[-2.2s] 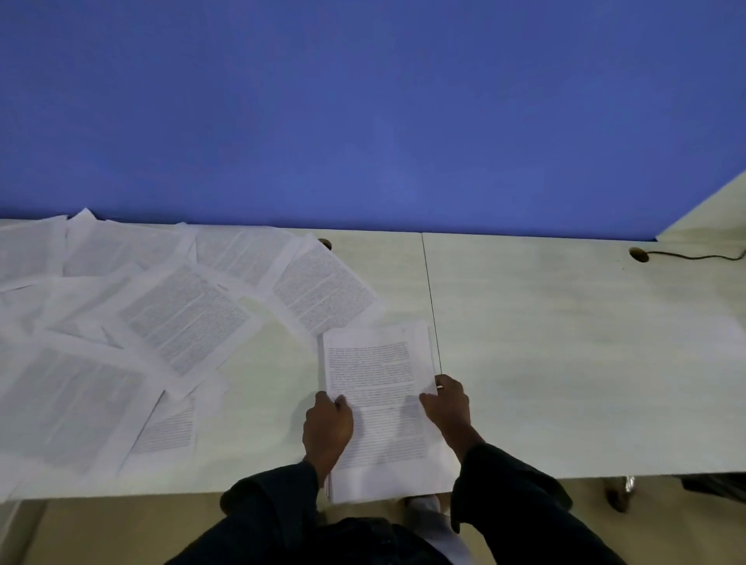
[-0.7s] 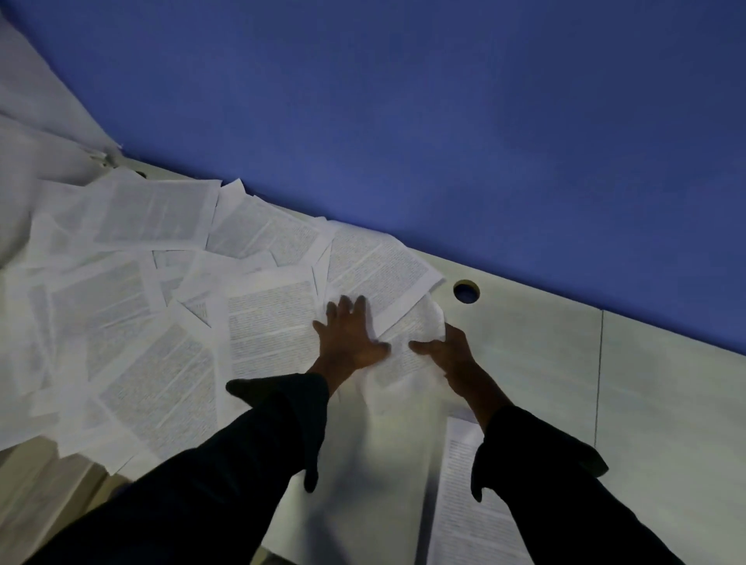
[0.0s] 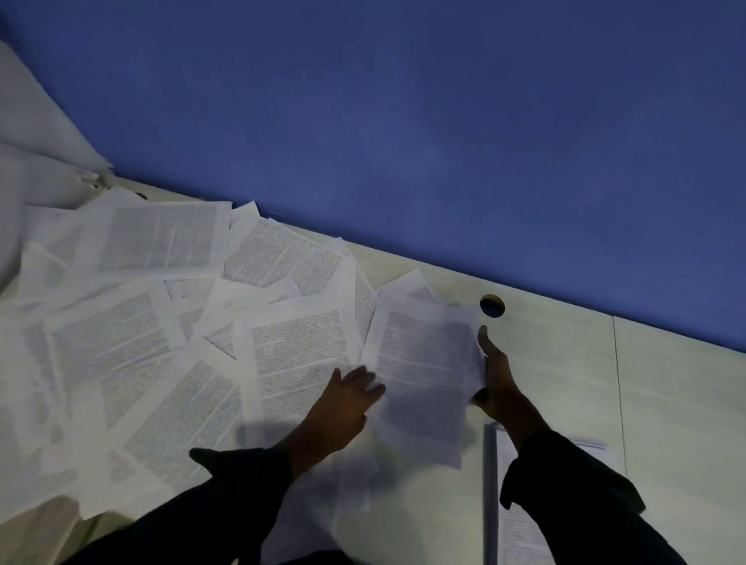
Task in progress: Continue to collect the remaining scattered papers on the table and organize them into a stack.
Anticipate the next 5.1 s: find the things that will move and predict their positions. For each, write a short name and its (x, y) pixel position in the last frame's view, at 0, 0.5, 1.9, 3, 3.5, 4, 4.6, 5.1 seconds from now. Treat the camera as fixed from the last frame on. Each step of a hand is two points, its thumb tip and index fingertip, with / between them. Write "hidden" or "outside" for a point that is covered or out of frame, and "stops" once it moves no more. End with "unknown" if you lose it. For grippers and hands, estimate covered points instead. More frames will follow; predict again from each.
bunch of printed sheets: (422, 375) (373, 420) (340, 457) (443, 413) (438, 425) (433, 437) (435, 442) (402, 457)
left hand: (348, 439)/(374, 398) (295, 382)/(222, 381) (201, 438)/(159, 479) (264, 415)/(259, 400) unknown
right hand: (474, 327)/(450, 341) (412, 390)/(422, 376) (369, 421)/(382, 409) (475, 399)/(479, 400) unknown

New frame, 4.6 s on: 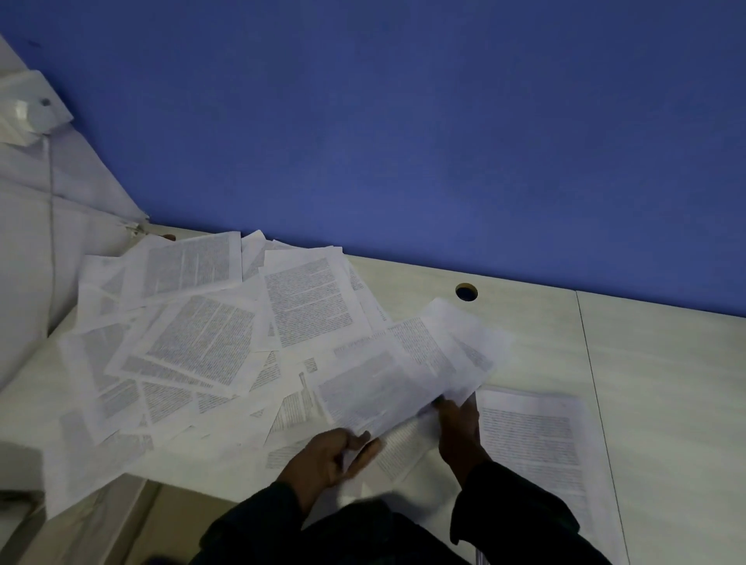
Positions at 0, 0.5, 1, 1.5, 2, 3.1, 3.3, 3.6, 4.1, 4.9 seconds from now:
bunch of printed sheets: (408, 379) (385, 399) (405, 411) (446, 389) (451, 400) (420, 410) (407, 410) (388, 412) (395, 403) (374, 378)
left hand: (364, 447)/(369, 438) (317, 395)/(320, 384) (386, 414)/(387, 389) (401, 372)/(409, 368) (372, 322)/(380, 307) (422, 372)/(413, 351) (388, 359)/(380, 354) (391, 413)/(351, 390) (357, 407)/(369, 384) (350, 373)/(345, 372)
right hand: (430, 390)/(447, 380) (433, 392)/(440, 395) (462, 357)/(438, 368) (458, 396)/(459, 393) (481, 398)/(483, 396) (442, 385)/(438, 380) (433, 397)/(421, 383) (412, 408)/(418, 400) (429, 391)/(422, 377) (432, 406)/(428, 399)

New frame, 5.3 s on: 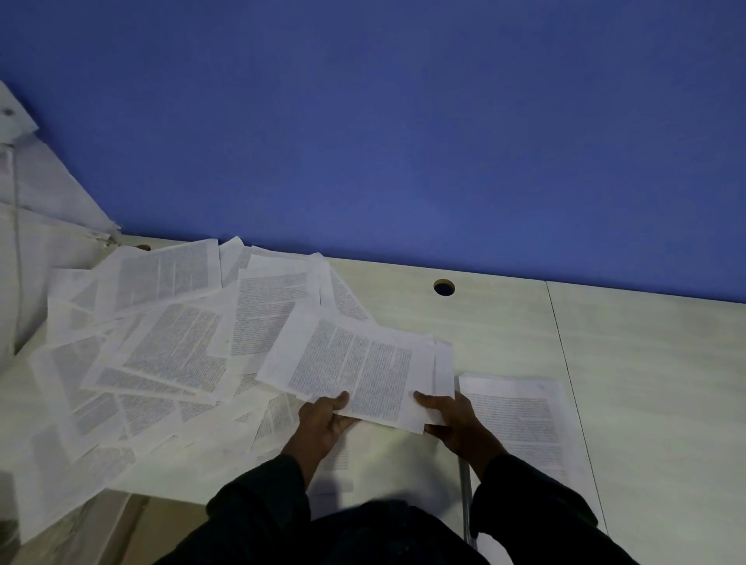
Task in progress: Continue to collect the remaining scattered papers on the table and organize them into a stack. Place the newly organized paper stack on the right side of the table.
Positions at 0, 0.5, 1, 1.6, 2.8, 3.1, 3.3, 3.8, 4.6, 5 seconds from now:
bunch of printed sheets: (356, 367) (355, 384) (370, 415) (375, 432) (523, 467) (515, 457) (517, 449) stops
bunch of printed sheets: hidden hidden hidden hidden hidden hidden hidden (312, 413) (288, 403) (331, 384)
left hand: (356, 402)/(351, 390) (303, 386)/(314, 376) (318, 419)/(330, 401) (331, 451)/(340, 434) (494, 456)/(483, 445) (492, 449)/(458, 425) (440, 420)/(420, 415) (262, 452)/(250, 464) (247, 393)/(224, 398) (262, 378)/(255, 356)
right hand: (412, 405)/(416, 392) (418, 417)/(412, 397) (429, 400)/(418, 395) (418, 430)/(411, 422) (580, 545)/outside (578, 494)/(581, 533) (514, 442)/(525, 473) (331, 409)/(361, 383) (280, 398)/(294, 390) (343, 391)/(357, 388)

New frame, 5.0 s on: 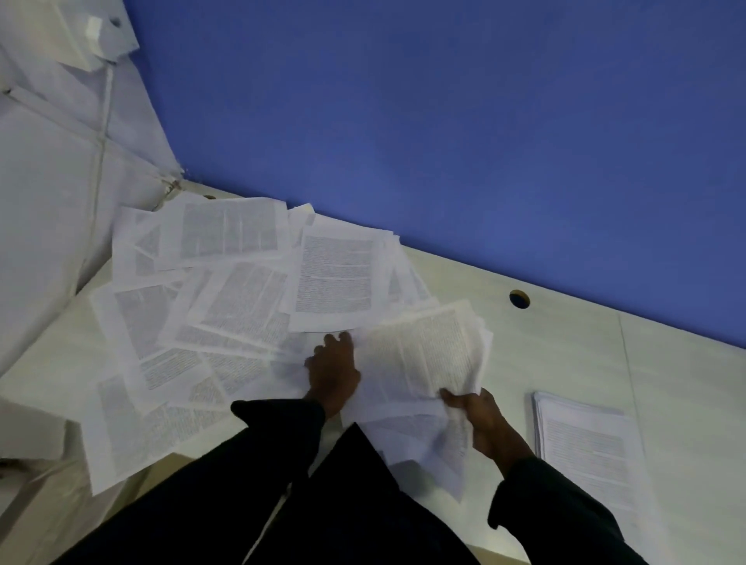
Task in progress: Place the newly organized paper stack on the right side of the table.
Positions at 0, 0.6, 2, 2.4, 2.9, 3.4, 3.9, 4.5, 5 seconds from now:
bunch of printed sheets: (417, 384) (445, 386) (458, 383) (445, 411) (443, 403) (439, 400) (428, 400) (416, 389) (414, 405)
left hand: (349, 368)/(340, 343) (417, 405)/(413, 391) (413, 412)/(409, 400) (402, 433)/(400, 413) (414, 407)/(405, 395) (443, 391)/(386, 371) (408, 400)/(396, 384) (367, 395)/(370, 383) (403, 386)/(402, 371)
right hand: (435, 396)/(441, 392) (495, 401)/(504, 409) (451, 428)/(454, 469) (451, 429)/(504, 425) (462, 401)/(497, 409) (436, 369)/(446, 396) (454, 355)/(454, 357) (481, 408)/(464, 409) (478, 411)/(460, 411)

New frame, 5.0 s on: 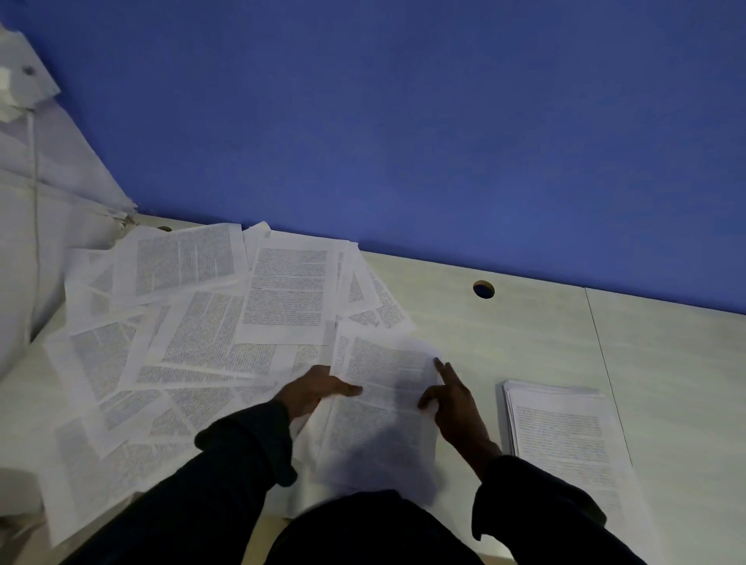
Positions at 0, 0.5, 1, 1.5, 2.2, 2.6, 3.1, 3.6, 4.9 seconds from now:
bunch of printed sheets: (379, 410) (358, 398) (344, 379) (352, 349) (329, 313) (335, 329) (375, 371) (434, 343) (403, 391)
left hand: (361, 393)/(363, 378) (349, 379)/(347, 355) (336, 347)/(336, 335) (293, 286)/(239, 276) (314, 268)/(265, 270) (331, 277)/(300, 279) (337, 316)/(310, 318) (351, 281)/(353, 299) (271, 341)/(276, 325)
right hand: (444, 408)/(424, 411) (383, 373)/(391, 370) (353, 362)/(365, 354) (375, 322)/(385, 325) (326, 277)/(355, 265) (352, 308)/(371, 302) (406, 346)/(411, 345) (440, 342)/(438, 344) (439, 371)/(443, 366)

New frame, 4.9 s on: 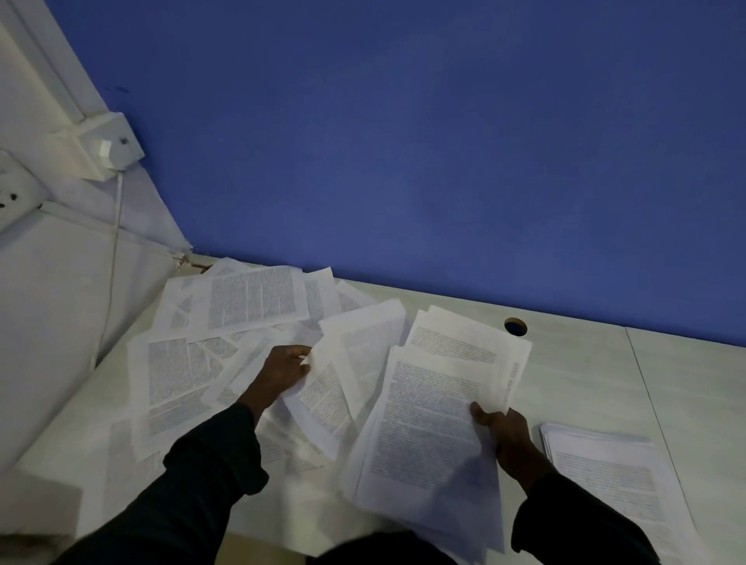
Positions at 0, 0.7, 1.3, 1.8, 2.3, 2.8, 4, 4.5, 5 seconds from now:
bunch of printed sheets: (434, 429) (423, 445) (429, 427) (410, 418) (397, 417) (399, 432) (384, 393) (412, 393) (425, 427)
left hand: (306, 371)/(311, 357) (315, 444)/(310, 429) (265, 382)/(258, 376) (400, 404)/(419, 407) (380, 421)/(380, 388) (388, 438)/(388, 418) (343, 385)/(347, 385) (396, 399)/(388, 387) (401, 388)/(401, 384)
right hand: (470, 409)/(475, 404) (448, 435)/(458, 425) (459, 417)/(467, 418) (437, 397)/(437, 391) (438, 388)/(421, 396) (415, 423)/(412, 412) (429, 417)/(427, 404) (439, 424)/(441, 409) (449, 435)/(437, 418)

